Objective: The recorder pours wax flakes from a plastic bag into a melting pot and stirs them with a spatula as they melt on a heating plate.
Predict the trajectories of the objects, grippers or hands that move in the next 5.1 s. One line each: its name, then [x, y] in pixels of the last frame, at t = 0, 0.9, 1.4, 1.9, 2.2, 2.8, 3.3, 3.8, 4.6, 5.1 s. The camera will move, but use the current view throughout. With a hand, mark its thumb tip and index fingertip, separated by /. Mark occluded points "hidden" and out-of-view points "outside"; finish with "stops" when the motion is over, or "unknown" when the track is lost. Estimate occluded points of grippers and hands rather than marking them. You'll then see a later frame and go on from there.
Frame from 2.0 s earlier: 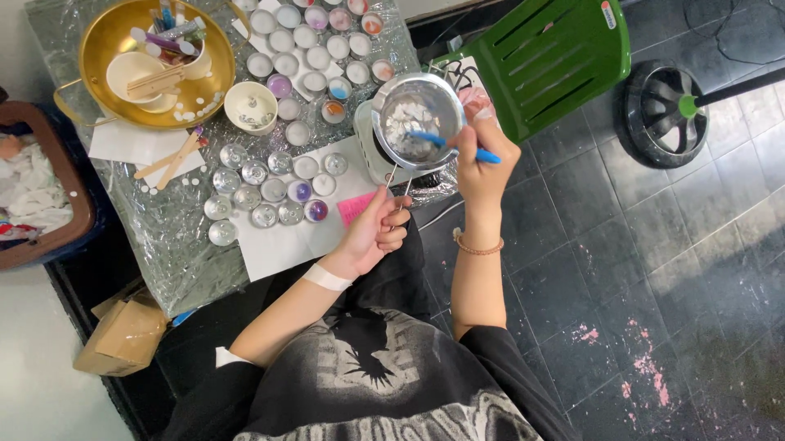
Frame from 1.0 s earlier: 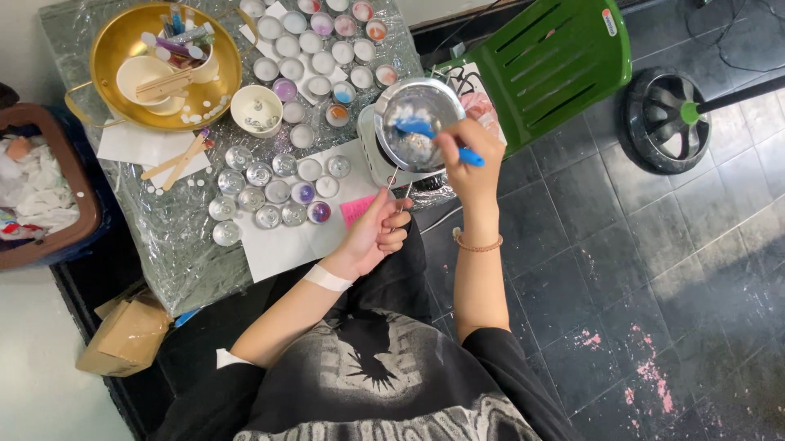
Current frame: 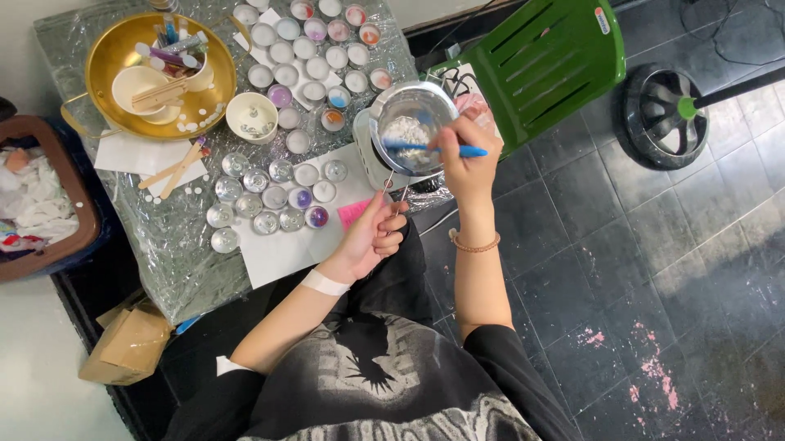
blue silicone spatula: [434, 148] [431, 137] [453, 132] [437, 139] [447, 148] [467, 146] [436, 160] [453, 152] [440, 146] [460, 142]
left hand: [379, 192]/[404, 211] [378, 193]/[404, 212] [348, 186]/[417, 207] [380, 200]/[407, 209] [374, 196]/[387, 204] [369, 191]/[383, 190] [370, 188]/[385, 190] [357, 172]/[385, 193] stops
right hand: [454, 117]/[446, 136] [448, 121]/[443, 135] [468, 107]/[460, 126] [453, 112]/[450, 131] [466, 118]/[457, 132] [485, 126]/[480, 136] [452, 156]/[449, 165] [477, 125]/[461, 151] [473, 111]/[451, 149] [491, 107]/[463, 149]

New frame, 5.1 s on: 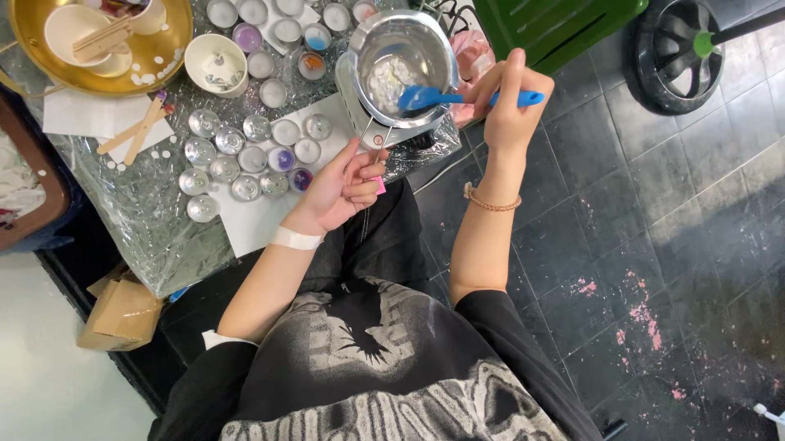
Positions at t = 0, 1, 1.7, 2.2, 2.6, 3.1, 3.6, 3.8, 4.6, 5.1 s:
blue silicone spatula: [470, 98] [457, 97] [425, 65] [438, 48] [430, 39] [414, 37] [433, 83] [432, 93] [445, 87] [467, 75]
right hand: [508, 55]/[472, 106] [493, 52]/[464, 104] [442, 8]/[429, 68] outside/[438, 32] outside/[430, 25] outside/[417, 18] [454, 35]/[439, 78] [447, 42]/[434, 85] [451, 42]/[440, 81] [506, 30]/[495, 49]

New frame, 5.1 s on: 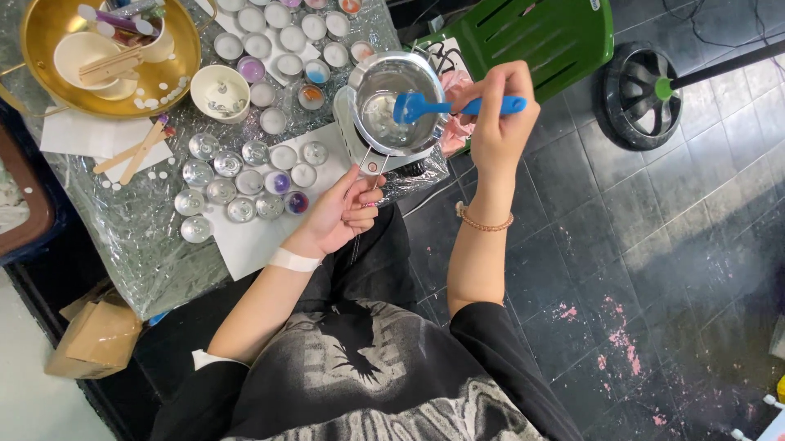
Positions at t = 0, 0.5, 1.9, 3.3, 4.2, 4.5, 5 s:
blue silicone spatula: [459, 107] [431, 105] [443, 85] [459, 92] [452, 79] [441, 79] [448, 87]
right hand: [493, 69]/[483, 85] [457, 55]/[447, 83] [464, 28]/[454, 61] [477, 37]/[475, 65] [467, 17]/[461, 51] [455, 15]/[449, 45] [469, 37]/[461, 68]

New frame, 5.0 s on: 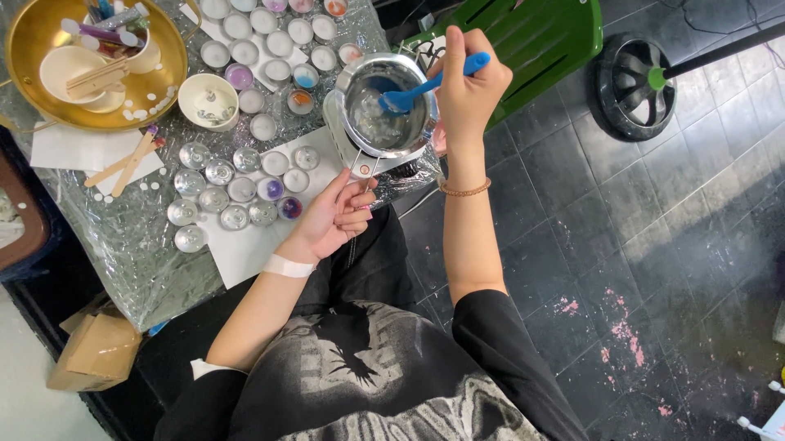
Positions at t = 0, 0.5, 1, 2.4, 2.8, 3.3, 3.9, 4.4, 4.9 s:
blue silicone spatula: [434, 82] [439, 118] [428, 117] [441, 124] [417, 126] [420, 122] [418, 126] [421, 124] [423, 149]
right hand: [452, 30]/[447, 62] [462, 69]/[451, 97] [475, 90]/[453, 110] [465, 94]/[449, 117] [453, 98]/[442, 121] [455, 96]/[442, 121] [456, 101]/[443, 120] [445, 106]/[440, 120] [422, 147]/[429, 141]

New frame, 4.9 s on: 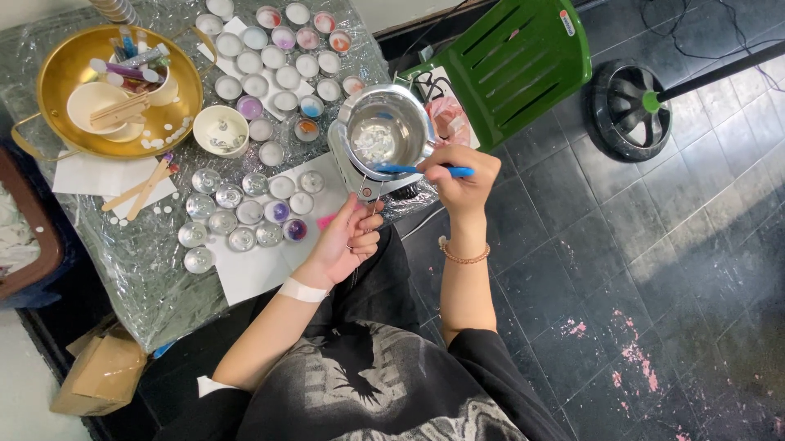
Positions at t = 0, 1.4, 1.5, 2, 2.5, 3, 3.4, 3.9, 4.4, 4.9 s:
blue silicone spatula: [423, 170] [418, 181] [422, 181] [395, 177] [405, 179] [426, 144] [434, 154] [416, 148] [440, 146] [428, 132]
left hand: [353, 195]/[380, 210] [353, 195]/[380, 209] [357, 197]/[385, 211] [378, 202]/[403, 219] [379, 200]/[402, 224] [374, 200]/[396, 225] [371, 201]/[390, 228] [367, 195]/[385, 226] [364, 194]/[381, 224] [360, 190]/[367, 224]
right hand: [422, 168]/[429, 163] [446, 178]/[428, 189] [439, 174]/[423, 188] [380, 191]/[386, 193] [399, 182]/[404, 181] [438, 147]/[431, 153] [453, 166]/[437, 165] [432, 166]/[424, 157] [451, 161]/[452, 153] [445, 140]/[440, 136]

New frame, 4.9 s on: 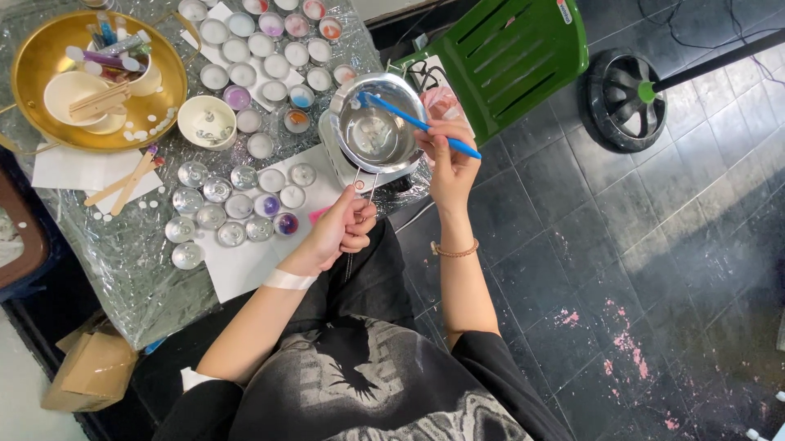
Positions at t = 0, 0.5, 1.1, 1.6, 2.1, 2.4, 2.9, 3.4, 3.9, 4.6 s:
blue silicone spatula: [420, 125] [420, 130] [413, 94] [402, 92] [407, 89] [406, 90] [410, 94] [419, 111] [407, 130] [376, 114]
steel melting pot with wire handle: [379, 123] [378, 119] [375, 117] [370, 118] [366, 116] stops
left hand: [350, 184]/[358, 219] [353, 183]/[362, 216] [359, 183]/[378, 213] [359, 187]/[378, 214] [353, 186]/[375, 213] [350, 186]/[373, 213] [349, 185]/[372, 212] [351, 185]/[371, 213] [352, 185]/[368, 216] [353, 185]/[367, 218]
right hand: [437, 134]/[432, 129] [444, 118]/[436, 122] [414, 90]/[412, 93] [410, 85]/[408, 90] [401, 74]/[405, 80] [396, 57]/[406, 73] [404, 51]/[414, 76] [423, 67]/[420, 94] [417, 95]/[411, 118] [383, 77]/[377, 104]

